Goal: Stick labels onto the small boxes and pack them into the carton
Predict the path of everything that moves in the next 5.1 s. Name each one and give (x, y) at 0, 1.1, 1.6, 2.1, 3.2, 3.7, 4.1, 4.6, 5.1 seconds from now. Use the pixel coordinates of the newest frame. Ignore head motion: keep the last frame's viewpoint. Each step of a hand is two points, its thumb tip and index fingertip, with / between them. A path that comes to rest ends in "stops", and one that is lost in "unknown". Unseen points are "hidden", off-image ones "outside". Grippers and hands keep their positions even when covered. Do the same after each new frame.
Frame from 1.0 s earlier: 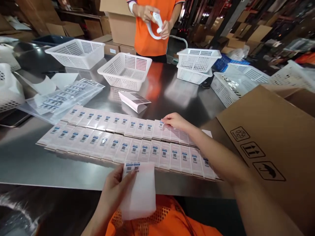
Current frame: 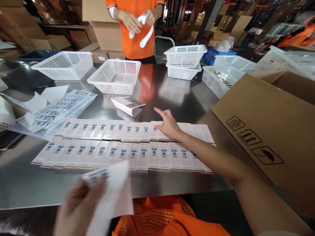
white label backing sheet: hidden (148, 191) (150, 191) (161, 191) (164, 186) (161, 175) (153, 180) (164, 181) (157, 179)
right hand: (156, 126)/(155, 116) (164, 123)/(168, 128) (164, 125)/(165, 124) (154, 154)/(152, 150) (174, 124)/(177, 129) (172, 129)/(172, 117) (159, 159)/(151, 154) (167, 157)/(164, 149) (181, 121)/(184, 125)

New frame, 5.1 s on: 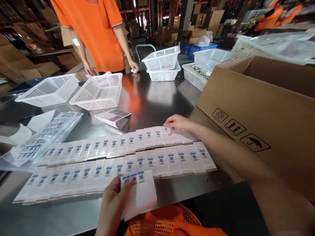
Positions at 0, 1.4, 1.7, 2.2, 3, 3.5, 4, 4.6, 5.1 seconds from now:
white label backing sheet: (140, 193) (149, 186) (149, 188) (149, 188) (158, 182) (157, 196) (157, 197) (162, 197) (169, 199)
blue QR code label: hidden (172, 135) (177, 129) (176, 131) stops
left hand: (135, 175)/(134, 176) (144, 168)/(142, 170) (145, 169)/(143, 171) (144, 170)/(143, 171) (151, 166)/(150, 170) (150, 165)/(148, 175) (152, 168)/(148, 176) (154, 164)/(151, 175) (157, 160)/(157, 172)
right hand: (162, 125)/(167, 128) (171, 135)/(172, 136) (173, 126)/(178, 129) (174, 127)/(175, 130) (159, 158)/(158, 152) (184, 124)/(186, 127) (183, 126)/(186, 130) (181, 130)/(185, 112) (167, 174)/(165, 180)

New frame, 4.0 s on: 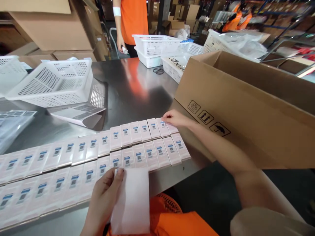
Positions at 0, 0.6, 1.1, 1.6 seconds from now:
white label backing sheet: (131, 199) (137, 197) (144, 199) (145, 185)
left hand: (126, 169)/(124, 177) (127, 164)/(126, 176) (131, 159)/(132, 172) (131, 161)/(132, 165)
right hand: (160, 119)/(164, 123) (158, 124)/(161, 105) (141, 173)/(139, 180) (173, 117)/(177, 113)

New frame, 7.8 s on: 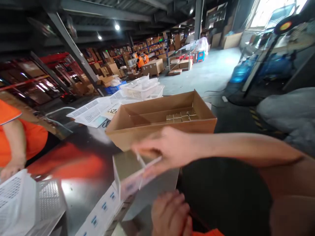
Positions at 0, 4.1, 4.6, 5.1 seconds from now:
bunch of small pink boxes: hidden outside (120, 96) (132, 120)

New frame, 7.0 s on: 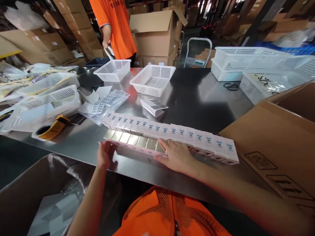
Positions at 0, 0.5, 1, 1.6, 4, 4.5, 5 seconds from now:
bunch of small pink boxes: (152, 147) (191, 165) hidden outside hidden hidden hidden
bunch of small pink boxes: (120, 140) (146, 145) (233, 163) hidden hidden hidden hidden
open brown cardboard carton: (278, 151) (278, 151) (278, 151) outside outside stops
right hand: (155, 156)/(159, 140) (199, 175)/(200, 157) unknown

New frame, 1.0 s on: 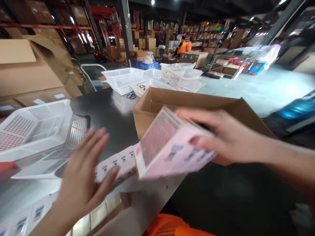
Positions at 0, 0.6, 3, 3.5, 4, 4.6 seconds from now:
bunch of small pink boxes: (173, 146) (162, 105) hidden hidden hidden hidden
bunch of small pink boxes: (98, 215) hidden hidden hidden (204, 99) (176, 100)
open brown cardboard carton: (197, 115) (192, 132) (211, 137) (211, 137) (211, 137) (197, 126)
left hand: (126, 155)/(123, 131) (161, 135)/(160, 128) unknown
right hand: (186, 141)/(167, 123) (159, 93)/(162, 91) unknown

